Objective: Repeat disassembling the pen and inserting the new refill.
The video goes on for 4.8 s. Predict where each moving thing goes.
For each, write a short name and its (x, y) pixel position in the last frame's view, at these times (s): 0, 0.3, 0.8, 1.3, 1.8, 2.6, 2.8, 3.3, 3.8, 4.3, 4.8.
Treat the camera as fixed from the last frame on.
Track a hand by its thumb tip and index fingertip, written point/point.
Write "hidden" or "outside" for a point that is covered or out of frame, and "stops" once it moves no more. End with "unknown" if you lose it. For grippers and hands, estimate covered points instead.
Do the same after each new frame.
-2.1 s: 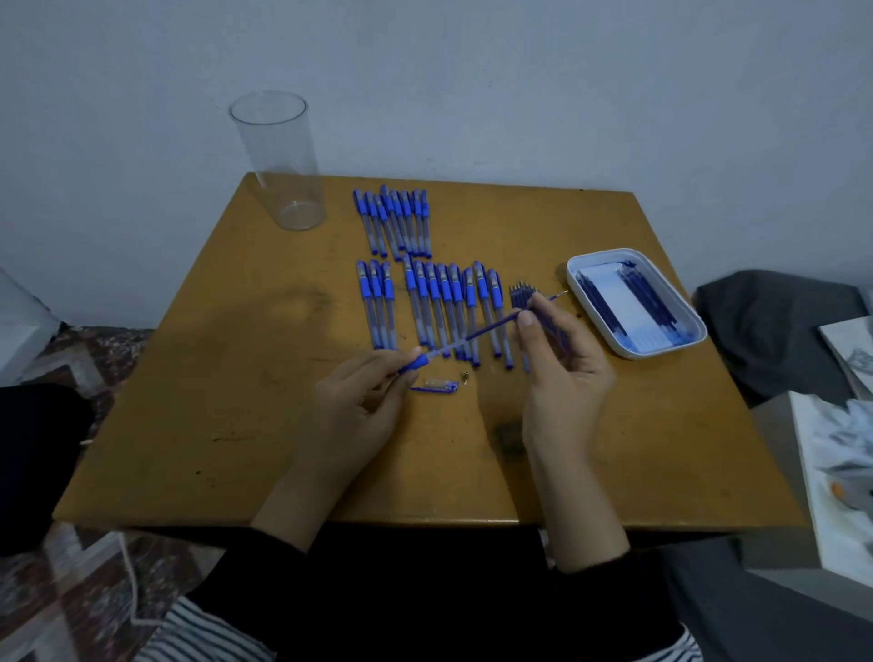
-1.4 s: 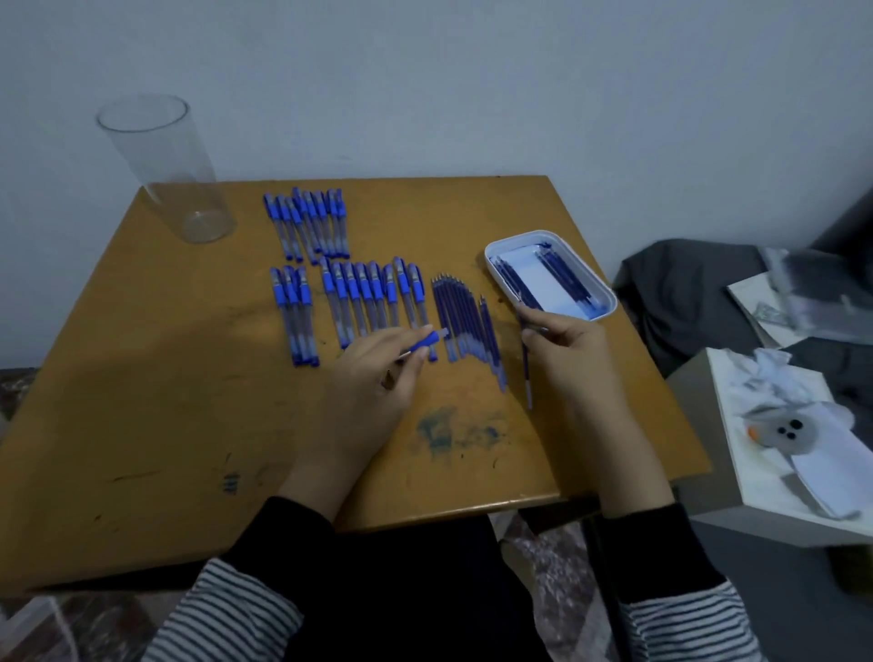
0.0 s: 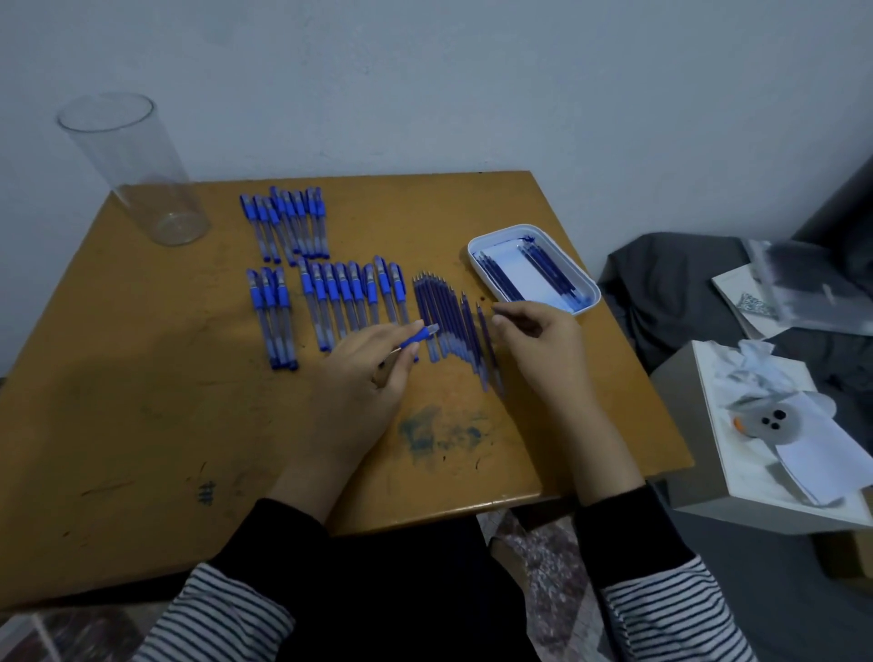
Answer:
blue pen with clear barrel: (406, 343) (431, 338) (427, 337) (428, 339) (425, 339) (420, 340) (420, 340) (414, 339) (407, 339) (344, 365) (297, 389)
blue ink refill: hidden hidden (515, 281) (520, 282) (527, 264) (482, 285) (483, 286) (472, 297) (444, 313) (356, 358) (310, 381)
left hand: (410, 348)/(413, 319) (436, 344)/(439, 315) (433, 343)/(435, 314) (435, 343)/(437, 316) (432, 342)/(434, 314) (425, 345)/(428, 316) (426, 342)/(429, 314) (425, 338)/(424, 311) (419, 338)/(419, 309) (355, 364)/(357, 334) (310, 391)/(308, 362)
right hand: (499, 316)/(493, 301) (540, 279)/(532, 269) (527, 290)/(519, 283) (523, 296)/(521, 288) (534, 275)/(519, 259) (480, 288)/(480, 273) (481, 288)/(482, 273) (473, 310)/(476, 283) (460, 314)/(465, 287) (393, 342)/(390, 324) (387, 366)/(377, 346)

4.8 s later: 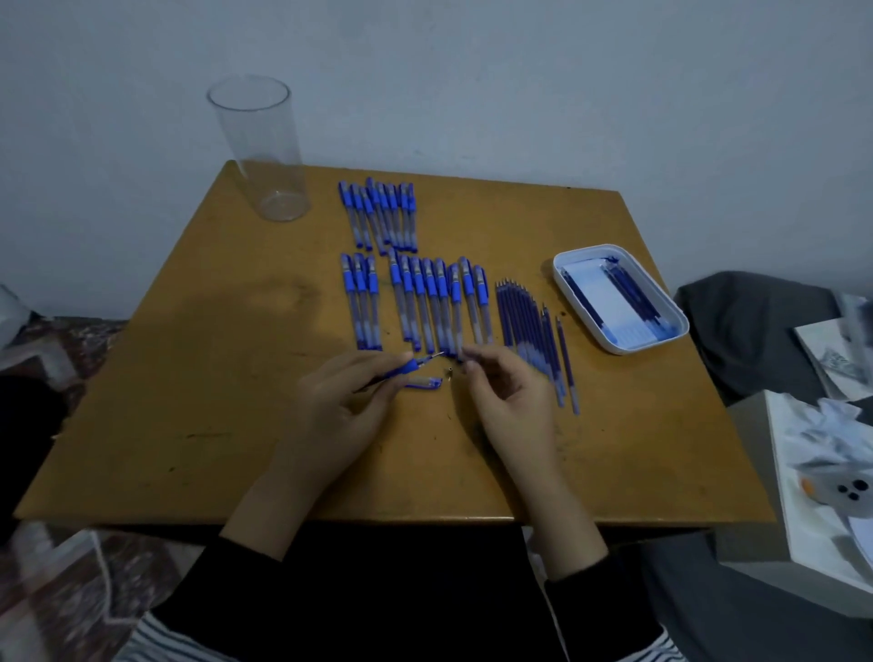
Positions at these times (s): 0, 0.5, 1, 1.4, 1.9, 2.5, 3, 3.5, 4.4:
blue pen with clear barrel: (389, 374) (383, 384) (381, 385) (382, 385) (384, 389) stops
small metal pen tip: (449, 377) (450, 375) (447, 369) (437, 365) (423, 376) (431, 378) stops
left hand: (400, 378)/(401, 350) (390, 389)/(396, 361) (388, 392)/(396, 361) (389, 391)/(397, 362) (393, 394)/(396, 367) (397, 399)/(400, 374) stops
right hand: (471, 366)/(464, 345) (455, 375)/(450, 356) (454, 372)/(451, 359) (447, 372)/(445, 357) (425, 377)/(422, 367) (427, 380)/(424, 361) (427, 378)/(419, 376) (424, 383)/(420, 364) (423, 388)/(418, 376)

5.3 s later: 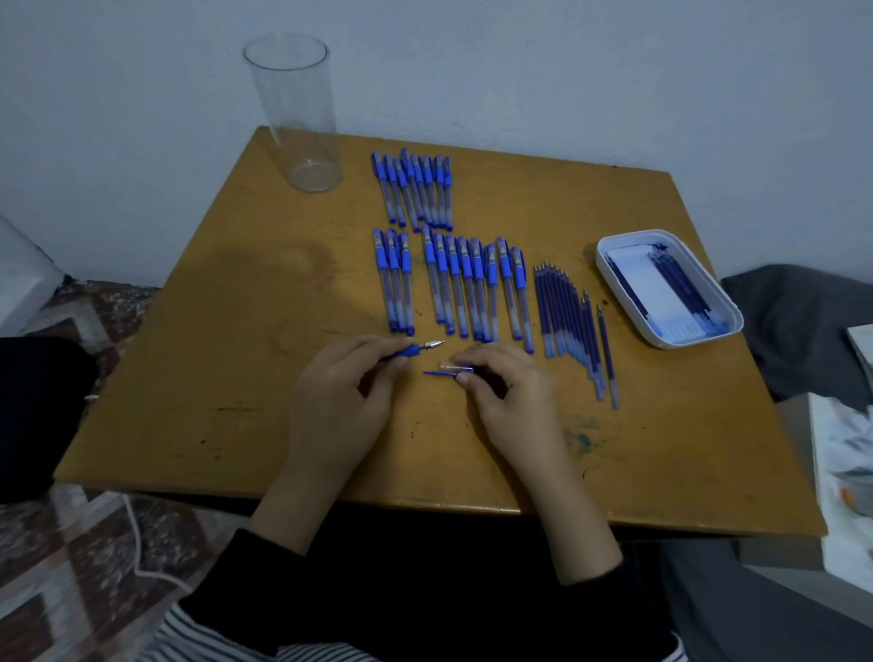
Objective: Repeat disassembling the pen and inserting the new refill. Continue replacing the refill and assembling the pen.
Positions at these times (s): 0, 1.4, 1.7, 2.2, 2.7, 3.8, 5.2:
blue pen with clear barrel: (393, 356) (417, 367) (416, 355) (361, 267) (367, 258) (374, 279) (374, 279)
blue pen with clear barrel: (449, 192) (449, 192) (449, 192) (449, 192) (449, 192) (449, 192) (464, 201)
blue pen cap: (452, 370) (451, 357) (451, 340) (373, 222) (363, 224) (369, 240) (369, 240)
left hand: (397, 361)/(406, 338) (398, 366)/(416, 344) (411, 360)/(420, 334) (326, 274)/(331, 254) (324, 252)/(319, 225) (325, 250)/(320, 223) (389, 247)/(380, 214)
right hand: (461, 372)/(454, 355) (461, 372)/(465, 355) (458, 346)/(466, 339) (378, 216)/(377, 207) (359, 217)/(355, 210) (376, 220)/(367, 208) (449, 207)/(453, 194)

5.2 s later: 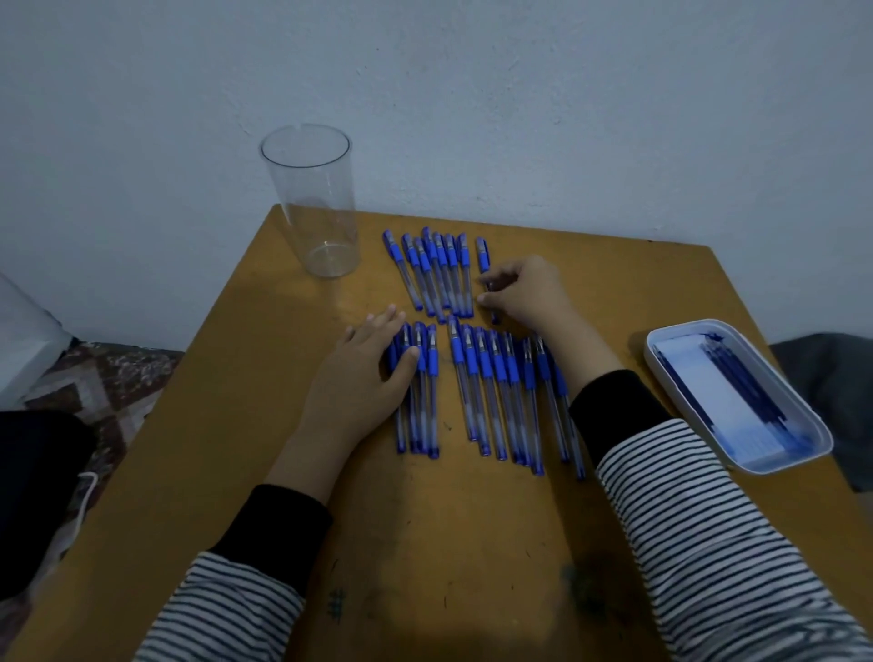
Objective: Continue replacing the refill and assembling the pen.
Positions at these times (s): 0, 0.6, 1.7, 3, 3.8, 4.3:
blue pen with clear barrel: (490, 280) (471, 321) (445, 491) (447, 497) (445, 496) (409, 476)
blue pen cap: (482, 248) (451, 269) (508, 478) (498, 492) (506, 487) (516, 493)
small metal pen tip: hidden hidden hidden hidden (493, 495) (465, 457)
left hand: (413, 346)/(402, 305) (420, 360)/(416, 318) (467, 515)/(467, 464) (461, 513)/(476, 485) (464, 518)/(475, 461) (435, 491)/(435, 452)
right hand: (476, 293)/(480, 278) (490, 356)/(484, 326) (505, 480)/(508, 461) (509, 492)/(515, 494) (526, 477)/(534, 472) (528, 496)/(526, 481)

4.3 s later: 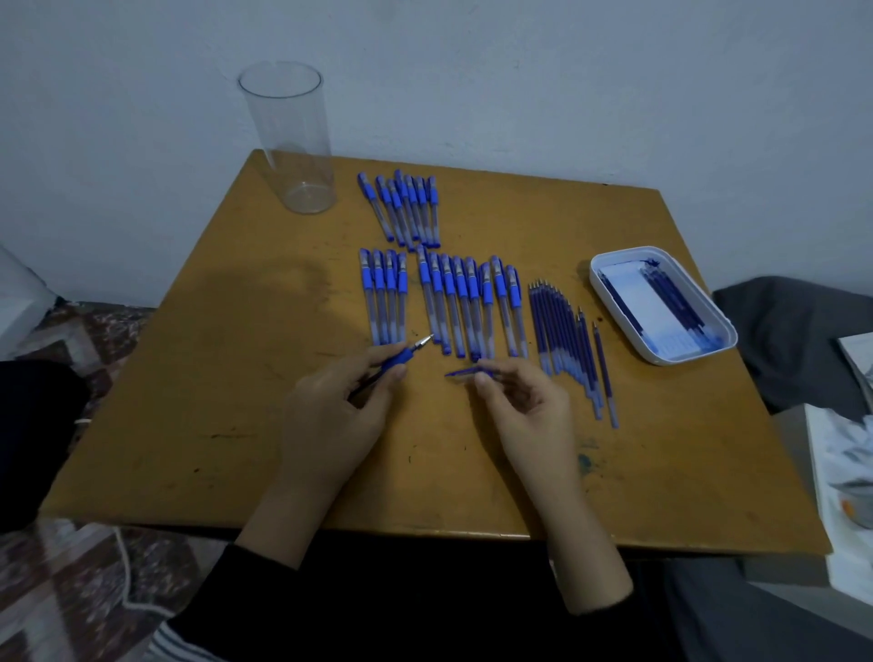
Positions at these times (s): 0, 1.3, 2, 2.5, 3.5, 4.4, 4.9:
blue pen with clear barrel: (381, 370) (414, 392) (418, 397) (419, 394) (416, 384) stops
small metal pen tip: (424, 341) (452, 384) (454, 389) (459, 387) (485, 372) (481, 387) (480, 387)
blue ink refill: hidden hidden hidden hidden (429, 380) (431, 382) (463, 377)
left hand: (399, 366)/(400, 339) (416, 392)/(423, 375) (418, 395)/(425, 379) (419, 394)/(428, 377) (415, 385)/(425, 367) (418, 389)/(427, 371) (420, 391)/(428, 370)
right hand: (479, 377)/(476, 363) (456, 383)/(451, 376) (451, 392)/(449, 381) (450, 396)/(448, 370) (490, 375)/(482, 361) (485, 384)/(483, 356) (494, 372)/(486, 368)

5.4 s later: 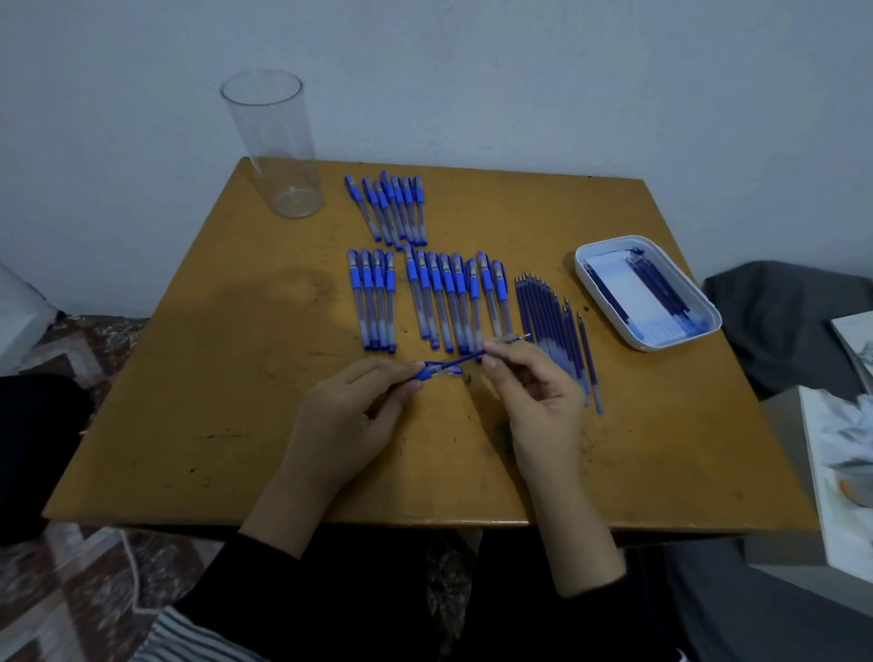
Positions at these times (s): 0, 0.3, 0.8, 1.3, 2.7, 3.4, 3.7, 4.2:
blue pen with clear barrel: (411, 379) (411, 380) (406, 363) (483, 331) (536, 346) (540, 352) (541, 352) (537, 345)
blue ink refill: (472, 356) (483, 355) (552, 338) (621, 365) (602, 365) stops
blue ink refill: hidden hidden hidden hidden (611, 293) (621, 298) (622, 299) (640, 289)
left hand: (412, 383)/(415, 364) (412, 383)/(417, 363) (412, 367)/(417, 345) (490, 330)/(496, 309) (548, 348)/(551, 322) (550, 355)/(550, 329) (550, 355)/(551, 330) (543, 348)/(545, 324)
right hand: (488, 363)/(486, 341) (506, 355)/(505, 337) (579, 327)/(582, 306) (619, 338)/(609, 311) (650, 300)/(641, 286) (629, 308)/(619, 300) (631, 308)/(624, 301) (650, 298)/(633, 290)

